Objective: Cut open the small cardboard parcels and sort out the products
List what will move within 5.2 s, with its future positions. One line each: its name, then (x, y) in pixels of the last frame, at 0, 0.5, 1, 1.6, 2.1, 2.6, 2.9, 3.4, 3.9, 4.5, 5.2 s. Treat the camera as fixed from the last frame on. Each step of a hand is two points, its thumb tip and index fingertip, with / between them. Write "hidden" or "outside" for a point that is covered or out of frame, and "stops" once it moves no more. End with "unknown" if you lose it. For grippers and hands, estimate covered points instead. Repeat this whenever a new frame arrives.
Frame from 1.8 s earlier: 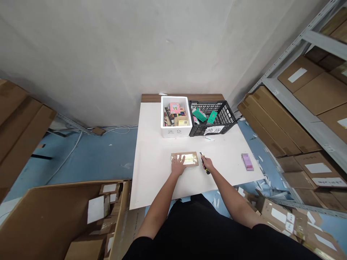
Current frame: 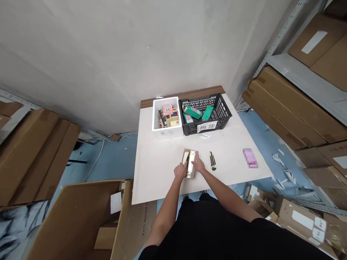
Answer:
small cardboard parcel: (189, 163) (192, 162) (192, 162) (192, 162) (194, 162) (194, 155) (195, 155) (196, 156) (175, 156) (164, 161) (164, 162)
pale pink bubble-wrapped product: hidden (196, 165) (196, 165) (196, 165) (196, 165) (194, 157) (194, 157) (194, 160) (191, 150) (191, 155) (194, 153)
left hand: (186, 162)/(182, 166) (185, 161)/(187, 169) (183, 163)/(184, 166) (196, 166)/(195, 169) (196, 179)/(193, 172) (196, 172)/(194, 170) (196, 172)/(194, 170) (197, 171)/(195, 168) (173, 171)/(173, 170) (177, 171)/(178, 162) (189, 163)/(187, 158)
right hand: (191, 161)/(196, 152) (191, 161)/(195, 151) (199, 160)/(197, 155) (199, 160)/(195, 156) (196, 154)/(193, 145) (194, 159)/(190, 152) (193, 160)/(189, 149) (193, 159)/(190, 156) (187, 144)/(185, 141) (190, 168)/(186, 158) (201, 164)/(194, 155)

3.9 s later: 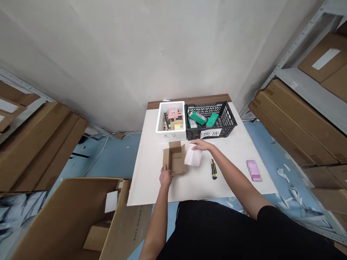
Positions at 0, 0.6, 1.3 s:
small cardboard parcel: (176, 160) (164, 164) (164, 164)
left hand: (173, 175)/(172, 174) (177, 175)/(178, 167) (189, 169)/(188, 163)
right hand: (189, 148)/(187, 146) (189, 174)/(187, 163) (201, 171)/(195, 161)

